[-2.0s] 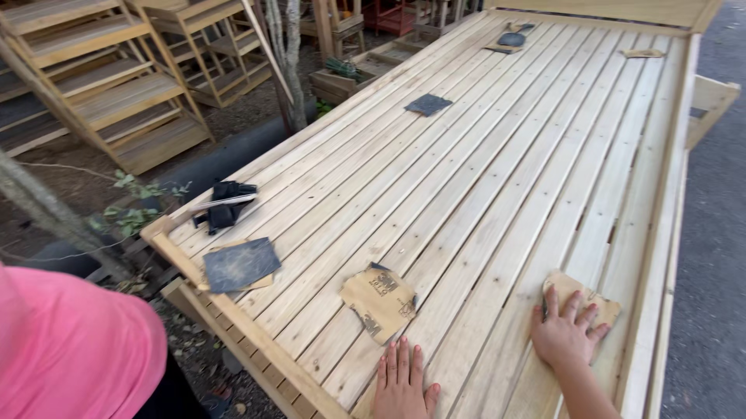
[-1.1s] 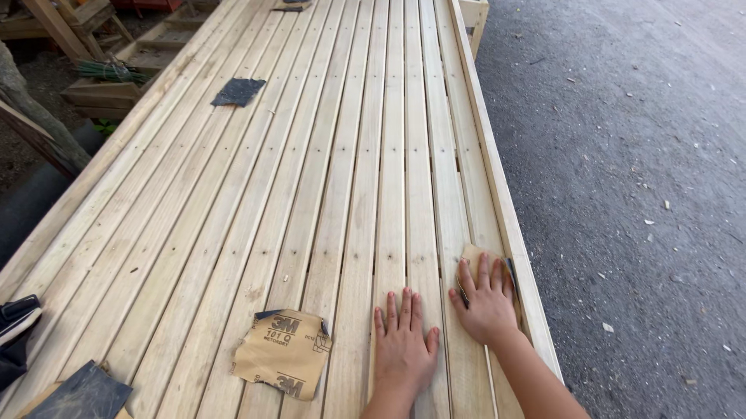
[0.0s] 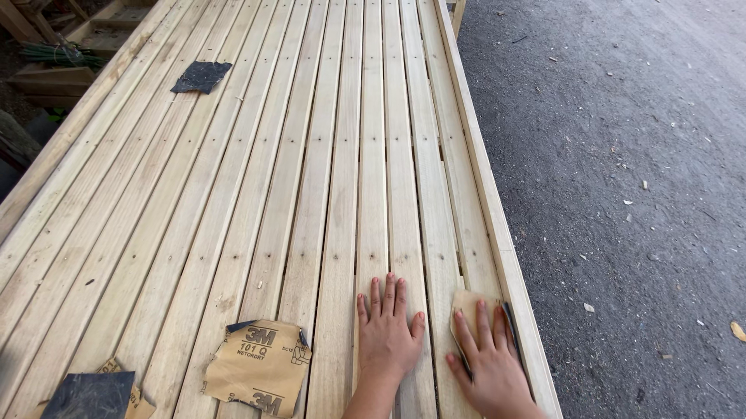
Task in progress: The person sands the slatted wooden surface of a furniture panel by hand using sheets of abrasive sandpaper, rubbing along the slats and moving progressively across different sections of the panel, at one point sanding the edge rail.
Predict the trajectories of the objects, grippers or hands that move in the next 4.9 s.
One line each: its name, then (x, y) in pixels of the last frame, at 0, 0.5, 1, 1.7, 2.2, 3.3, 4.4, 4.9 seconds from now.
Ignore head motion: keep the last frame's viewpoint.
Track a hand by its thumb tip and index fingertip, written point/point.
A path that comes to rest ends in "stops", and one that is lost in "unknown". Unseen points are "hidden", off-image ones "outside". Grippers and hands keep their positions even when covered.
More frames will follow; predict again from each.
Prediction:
folded tan-backed sandpaper sheet: (483, 324) (489, 342) (470, 250) (474, 248) (503, 379) (483, 296) (509, 406) (495, 324)
left hand: (420, 313)/(397, 279) (421, 308)/(399, 274) (422, 310)/(400, 277) (426, 315)/(403, 281) (426, 316)/(404, 282) (425, 334)/(403, 298) (426, 349)/(405, 309) (426, 348)/(406, 309)
right hand: (448, 349)/(459, 307) (457, 372)/(465, 327) (442, 269)/(458, 238) (444, 265)/(463, 236) (466, 408)/(490, 364) (449, 313)/(471, 276) outside/(492, 384) (457, 340)/(477, 301)

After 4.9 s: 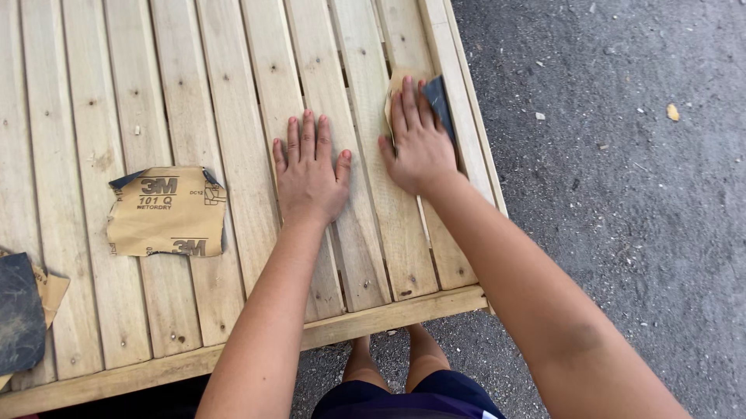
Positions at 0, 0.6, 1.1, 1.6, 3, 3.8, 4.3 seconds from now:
folded tan-backed sandpaper sheet: (418, 107) (408, 77) (434, 171) (428, 146) (412, 70) (416, 82) (414, 72)
right hand: (379, 133)/(399, 87) (366, 103)/(392, 57) (395, 203)/(416, 155) (391, 179)/(411, 131) (370, 97)/(392, 52) (375, 110)/(396, 66) (369, 100)/(393, 53)

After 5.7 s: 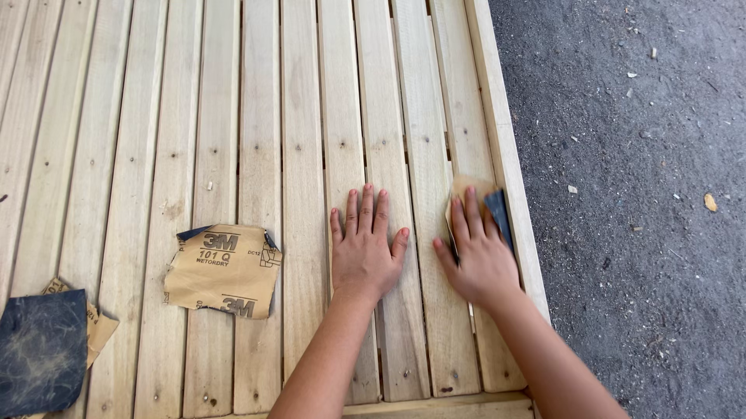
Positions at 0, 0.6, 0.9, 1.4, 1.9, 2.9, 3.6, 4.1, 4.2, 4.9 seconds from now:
folded tan-backed sandpaper sheet: (478, 212) (489, 265) (469, 157) (487, 261) (466, 140) (450, 269) (443, 222) (430, 145) (430, 134) (442, 154)
left hand: (405, 229)/(381, 192) (404, 226)/(381, 189) (404, 228)/(379, 191) (405, 225)/(382, 188) (404, 223)/(381, 187) (398, 237)/(386, 201) (367, 221)/(349, 185) (353, 216)/(327, 184) (353, 216)/(327, 183) (364, 209)/(331, 176)
right hand: (436, 239)/(460, 196) (445, 296)/(469, 249) (427, 177)/(450, 140) (444, 287)/(470, 242) (424, 155)/(449, 119) (409, 310)/(422, 256) (400, 253)/(418, 206) (390, 163)/(411, 122) (391, 155)/(410, 114) (399, 172)/(422, 131)

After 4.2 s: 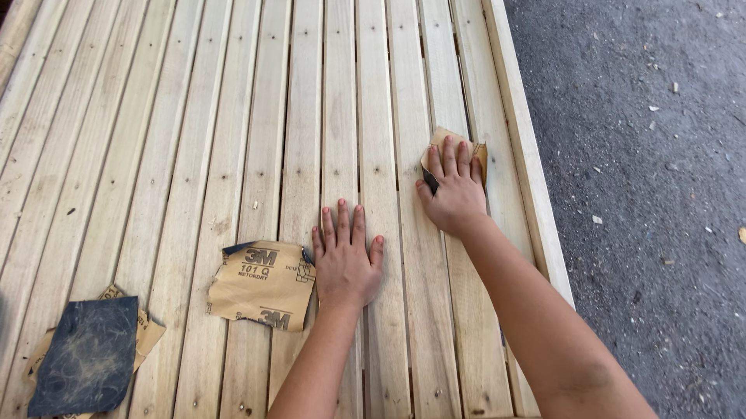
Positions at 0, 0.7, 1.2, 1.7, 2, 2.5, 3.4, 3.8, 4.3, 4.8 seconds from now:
folded tan-backed sandpaper sheet: (455, 162) (467, 181) (482, 303) (464, 212) (476, 276) (475, 239) (490, 316) (472, 192) (498, 328) (474, 166)
left hand: (380, 238)/(356, 206) (391, 231)/(360, 199) (390, 232)/(361, 201) (383, 228)/(356, 197) (385, 228)/(357, 197) (393, 229)/(362, 194) (394, 216)/(364, 185) stops
right hand: (417, 181)/(435, 143) (425, 197)/(446, 159) (437, 330)/(454, 280) (424, 235)/(440, 194) (429, 306)/(447, 256) (432, 261)/(448, 217) (445, 338)/(461, 286) (425, 209)/(448, 168) (454, 355)/(467, 304) (430, 184)/(446, 150)

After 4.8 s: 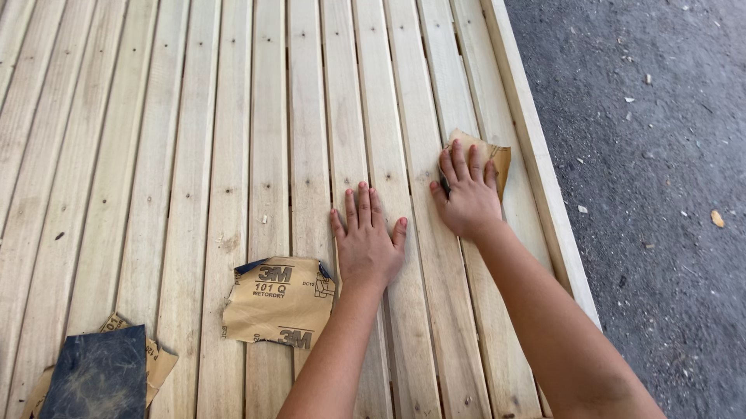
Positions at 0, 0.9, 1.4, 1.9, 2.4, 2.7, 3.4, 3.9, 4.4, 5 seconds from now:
folded tan-backed sandpaper sheet: (476, 165) (476, 198) (493, 236) (508, 311) (475, 151) (507, 286) (485, 217) (482, 208) (509, 321) (477, 191)
right hand: (432, 185)/(446, 150) (434, 215)/(449, 176) (442, 252)/(459, 208) (460, 337)/(470, 286) (428, 168)/(447, 132) (460, 312)/(473, 264) (440, 230)/(457, 190) (433, 224)/(453, 184) (460, 345)/(475, 294) (433, 205)/(449, 169)

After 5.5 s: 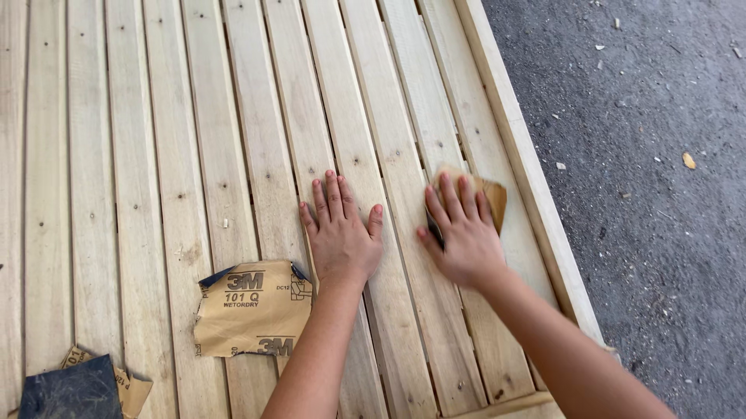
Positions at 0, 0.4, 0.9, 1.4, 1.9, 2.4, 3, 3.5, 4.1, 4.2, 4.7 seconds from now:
folded tan-backed sandpaper sheet: (465, 203) (462, 191) (457, 173) (497, 297) (437, 108) (478, 241) (484, 261) (449, 140) (485, 253) (467, 192) (495, 287)
right hand: (420, 228)/(431, 183) (416, 214)/(427, 169) (410, 196)/(424, 154) (449, 322)/(460, 271) (391, 129)/(405, 90) (430, 269)/(444, 219) (438, 287)/(453, 239) (396, 159)/(419, 117) (434, 281)/(449, 230) (415, 215)/(432, 169) (448, 321)/(459, 265)

